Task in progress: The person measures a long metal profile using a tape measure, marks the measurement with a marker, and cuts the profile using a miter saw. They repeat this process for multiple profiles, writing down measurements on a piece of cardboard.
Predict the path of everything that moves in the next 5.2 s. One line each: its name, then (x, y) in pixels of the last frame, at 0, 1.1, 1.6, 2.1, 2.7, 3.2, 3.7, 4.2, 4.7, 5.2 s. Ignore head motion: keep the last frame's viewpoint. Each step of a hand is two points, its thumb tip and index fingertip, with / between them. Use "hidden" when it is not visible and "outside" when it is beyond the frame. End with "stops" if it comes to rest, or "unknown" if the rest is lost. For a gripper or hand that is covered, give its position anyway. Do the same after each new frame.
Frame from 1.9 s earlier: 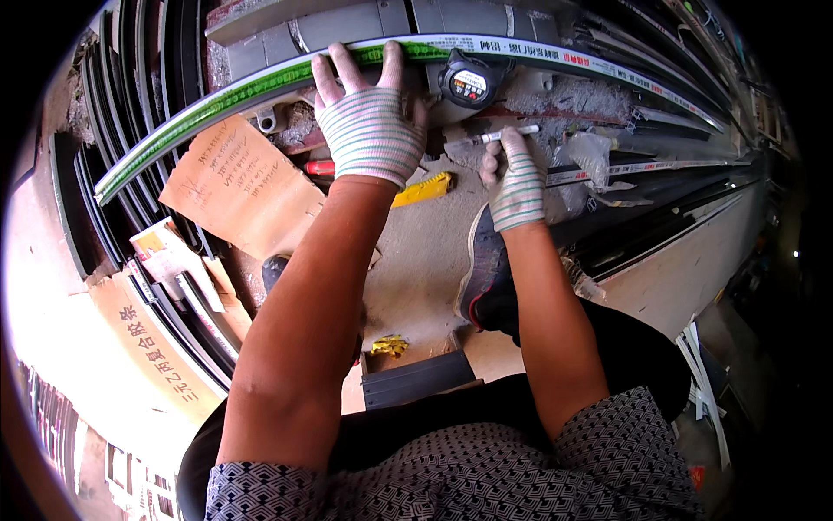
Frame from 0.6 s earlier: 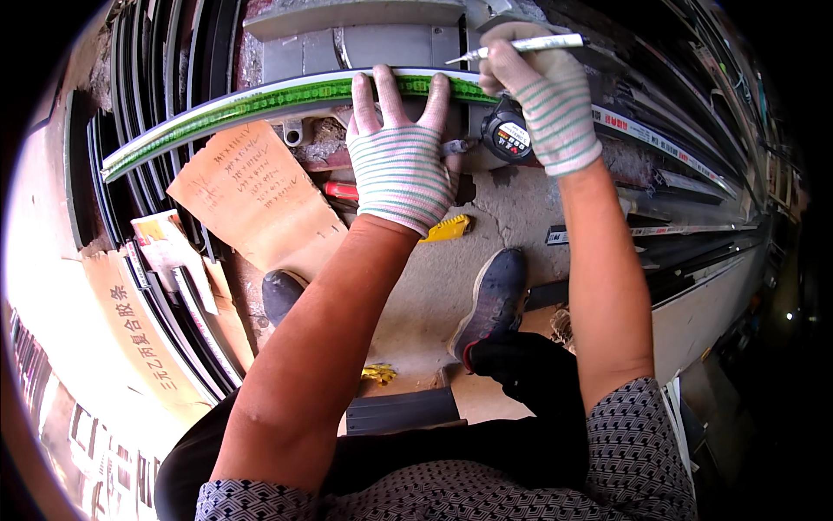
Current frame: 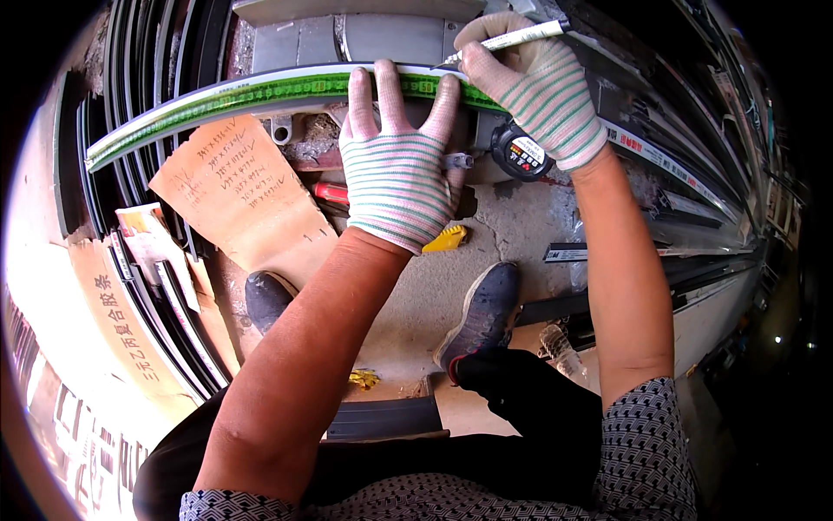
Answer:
white marker pen: (510, 39) (501, 44) (498, 45) (497, 44) (514, 40) (562, 159) (519, 161) (556, 186) (494, 223) (494, 223)
black tape measure with green blade: (522, 151) (521, 153) (521, 153) (521, 154) (520, 154) (514, 133) (529, 131) (523, 150) (529, 152) (521, 134)
long metal profile with printed film: (469, 81) (434, 73) (433, 73) (433, 73) (465, 80) (507, 91) (504, 92) (521, 95) (526, 99) (501, 90)
right hand: (467, 56)/(461, 46) (457, 60)/(458, 52) (455, 61)/(456, 53) (456, 59)/(457, 53) (469, 49)/(466, 39) (522, 159)/(521, 144) (476, 167)/(477, 154) (561, 168)/(543, 177) (520, 204)/(527, 209) (500, 109)/(519, 95)

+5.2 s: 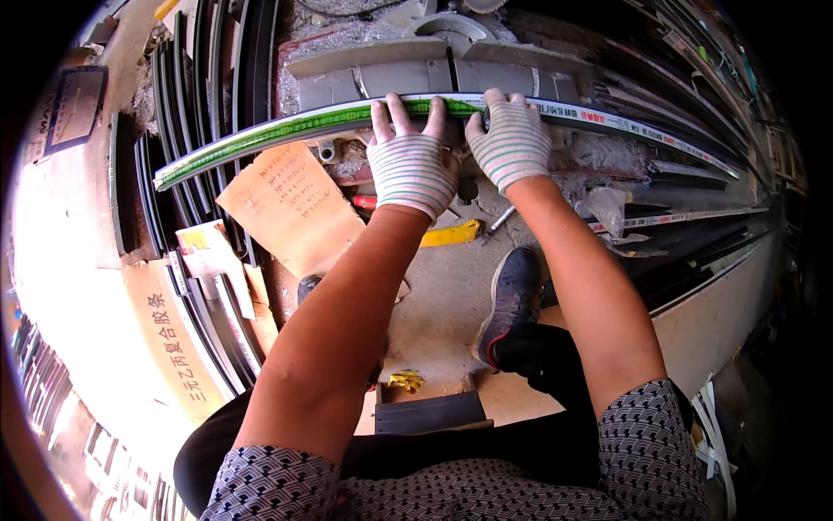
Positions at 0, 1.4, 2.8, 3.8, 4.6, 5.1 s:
black tape measure with green blade: (495, 128) (500, 115) (497, 249) stops
long metal profile with printed film: (475, 102) (452, 104) (478, 107) (480, 92) (467, 76) (464, 78)
left hand: (442, 154)/(435, 97) (265, 156)/(254, 127) (261, 158)/(250, 132) (273, 142)/(260, 119) (285, 117)/(279, 87) (301, 111)/(289, 87)
right hand: (480, 116)/(492, 103) (484, 123)/(479, 111) (523, 182)/(529, 178) (618, 106)/(616, 111) (625, 98)/(623, 101) (625, 100)/(623, 104)

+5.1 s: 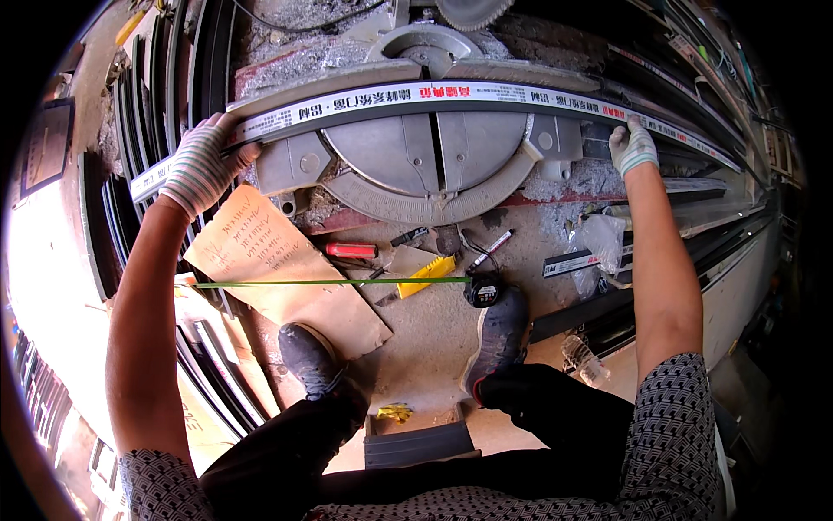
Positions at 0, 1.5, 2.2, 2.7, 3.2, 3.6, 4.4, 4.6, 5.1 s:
long metal profile with printed film: (449, 95) (458, 93) (426, 94) stops
miter saw with teal handle: (429, 63) (556, 6) (560, 99) (560, 102) (566, 104) (566, 105) (561, 101) (562, 94) (556, 101)

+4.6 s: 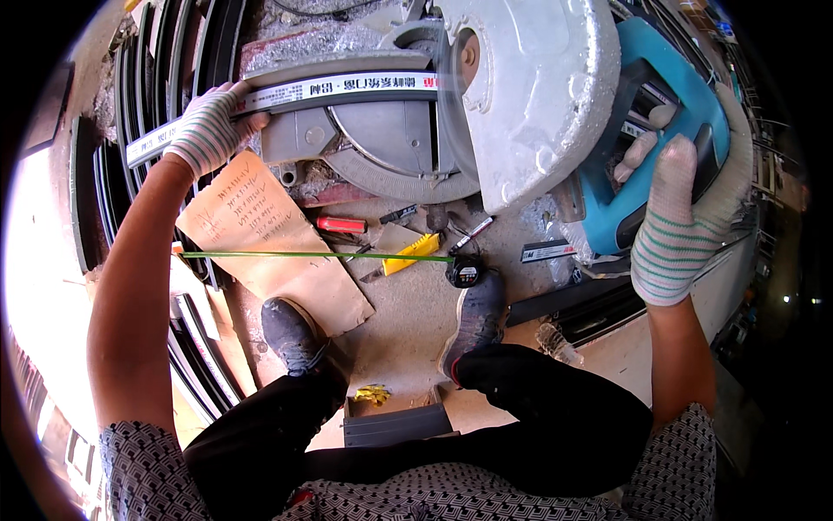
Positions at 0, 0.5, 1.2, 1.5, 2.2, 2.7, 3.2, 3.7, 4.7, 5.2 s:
long metal profile with printed film: (427, 83) (426, 86) (426, 85) (425, 85) (425, 86) (408, 83) (402, 79) (405, 75) (555, 104) (617, 129)
short metal profile with printed film: hidden hidden hidden hidden hidden hidden hidden hidden (264, 95) (206, 183)
miter saw with teal handle: (553, 94) (547, 100) (546, 102) (546, 100) (541, 101) (498, 111) (489, 116) (482, 127) hidden hidden
left hand: (262, 121)/(256, 94) (262, 121)/(255, 95) (263, 120)/(254, 94) (262, 119)/(253, 95) (259, 120)/(254, 94) (257, 118)/(254, 91) (254, 114)/(252, 86) (255, 113)/(252, 86) (240, 125)/(229, 94) (179, 226)/(165, 212)
right hand: (678, 146)/(706, 87) (670, 148)/(706, 98) (665, 155)/(708, 104) (666, 157)/(709, 106) (659, 161)/(703, 113) (645, 174)/(682, 116) (626, 165)/(692, 131) (611, 185)/(684, 150) unknown

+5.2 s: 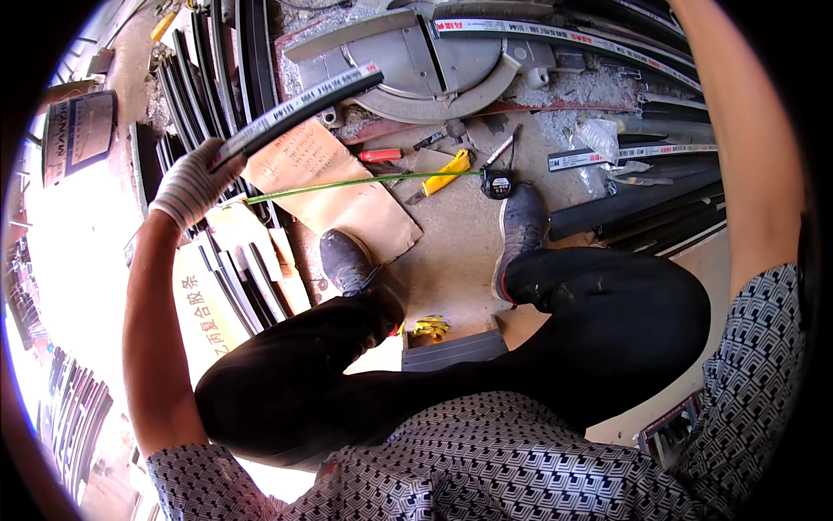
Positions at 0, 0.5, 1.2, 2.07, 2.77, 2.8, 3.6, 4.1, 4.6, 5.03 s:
white marker pen: (500, 148) (500, 148) (500, 148) (500, 148) (500, 148) (500, 148) (500, 148) (505, 149) (511, 142) (521, 127)
short metal profile with printed film: (260, 130) (290, 212) (307, 258) (167, 241) (162, 176) (143, 215) (139, 197) (157, 205) (154, 206) (151, 212)
left hand: (241, 162)/(228, 159) (261, 258)/(242, 239) (296, 299)/(273, 245) (126, 272)/(185, 240) (120, 235)/(141, 210) (127, 234)/(142, 206) (118, 241)/(109, 206) (121, 254)/(121, 215) (143, 245)/(133, 204) (154, 229)/(151, 200)

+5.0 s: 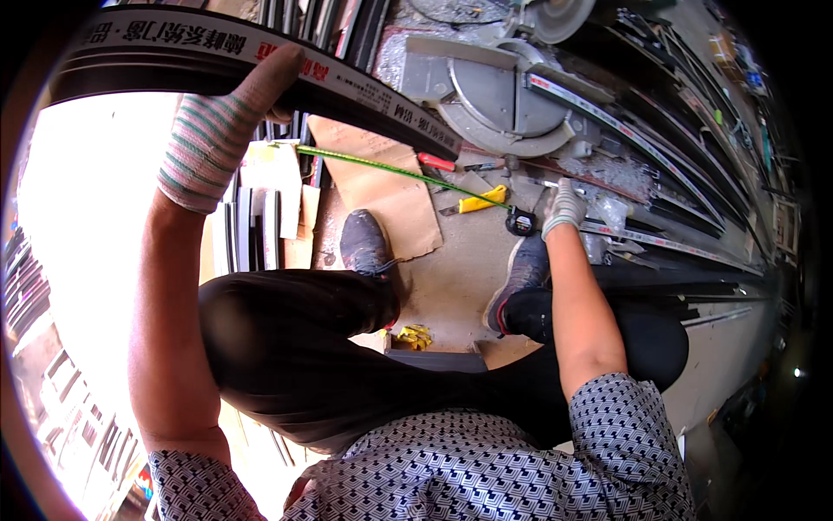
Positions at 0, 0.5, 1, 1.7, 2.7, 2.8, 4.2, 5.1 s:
white marker pen: (557, 186) (599, 137) (632, 161) (751, 241) (758, 265) (756, 264) (766, 259) (760, 262)
short metal profile with printed film: (293, 72) (389, 107) (451, 161) (512, 74) (523, 71) (524, 72) (501, 61) (515, 62)
left hand: (291, 85)/(295, 65) (448, 154)/(440, 133) (506, 223)/(500, 185) (495, 16)/(505, 46) (479, 5)/(524, 54) outside/(526, 54) (459, 10)/(492, 38) outside/(522, 35)
right hand: (562, 174)/(559, 185) (614, 130)/(601, 138) (614, 132)/(586, 128) (669, 178)/(677, 144) (675, 181)/(686, 154) (672, 181)/(683, 154) (699, 173)/(698, 153) (691, 181)/(687, 159)

